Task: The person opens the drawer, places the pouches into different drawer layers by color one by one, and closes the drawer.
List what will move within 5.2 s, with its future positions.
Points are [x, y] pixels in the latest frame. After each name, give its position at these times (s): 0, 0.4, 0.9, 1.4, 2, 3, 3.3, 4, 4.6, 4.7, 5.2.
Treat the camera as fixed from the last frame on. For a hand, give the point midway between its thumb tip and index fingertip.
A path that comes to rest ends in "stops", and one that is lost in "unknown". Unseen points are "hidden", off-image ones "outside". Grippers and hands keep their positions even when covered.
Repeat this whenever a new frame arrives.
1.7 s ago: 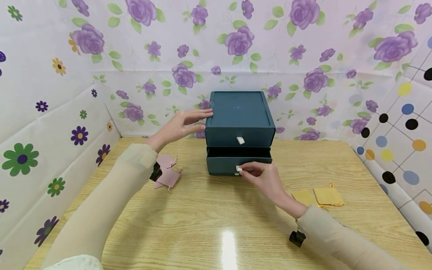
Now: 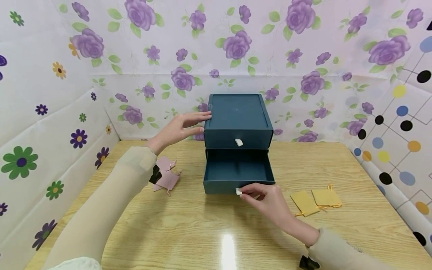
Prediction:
right hand: [236, 193] [234, 197] [235, 200] [235, 201] [245, 203] [307, 170] [315, 169] [326, 179] [324, 190] stops

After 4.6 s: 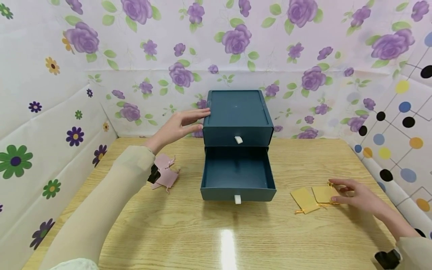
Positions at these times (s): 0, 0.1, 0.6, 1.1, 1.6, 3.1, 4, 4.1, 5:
yellow drawstring pouch: [325, 194] [325, 194] [326, 194] [328, 192] [324, 193] [308, 167] [266, 152] [259, 154] [222, 166]
right hand: [324, 188] [325, 188] [326, 189] [326, 190] [323, 188] [309, 156] [264, 138] [256, 139] [210, 156]

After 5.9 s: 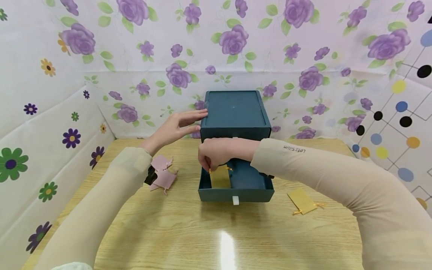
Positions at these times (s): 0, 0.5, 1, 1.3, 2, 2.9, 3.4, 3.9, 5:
yellow drawstring pouch: [220, 177] [223, 178] [225, 179] [226, 178] stops
right hand: [208, 171] [209, 170] [210, 170] [211, 170] [211, 171] [209, 165] [217, 164] [243, 158] [292, 174]

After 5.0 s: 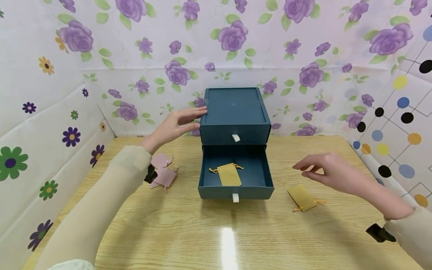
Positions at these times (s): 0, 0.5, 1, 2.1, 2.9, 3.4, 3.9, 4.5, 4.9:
yellow drawstring pouch: [302, 197] [302, 197] [302, 197] [301, 196] [296, 196] [291, 196] stops
right hand: [293, 171] [298, 178] [304, 186] [304, 200] [303, 199] [300, 194] [292, 193] [290, 195] [293, 197]

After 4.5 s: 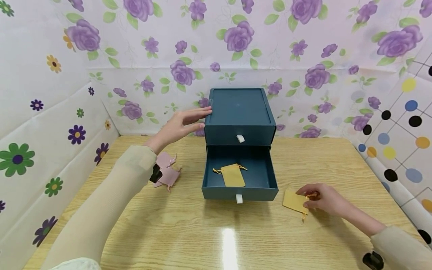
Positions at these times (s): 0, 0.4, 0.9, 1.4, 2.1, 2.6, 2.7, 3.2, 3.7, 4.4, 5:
yellow drawstring pouch: [296, 200] [296, 201] [296, 202] [296, 196] [292, 157] [271, 145] [263, 147] [233, 164] [221, 170] [217, 176] [220, 177]
right hand: [294, 197] [297, 199] [297, 196] [300, 190] [298, 151] [277, 137] [269, 138] [234, 151] [217, 158] [208, 164] [211, 167]

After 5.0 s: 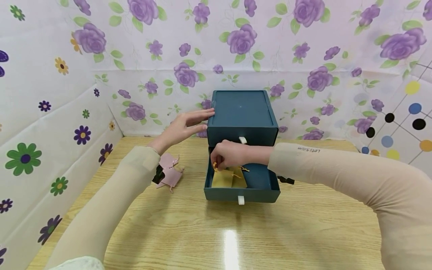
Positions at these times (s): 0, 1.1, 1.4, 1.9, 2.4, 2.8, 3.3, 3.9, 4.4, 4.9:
right hand: [213, 168] [213, 163] [215, 160] [221, 173] [230, 191] [239, 198] [243, 204] [237, 204] [238, 203] [237, 193]

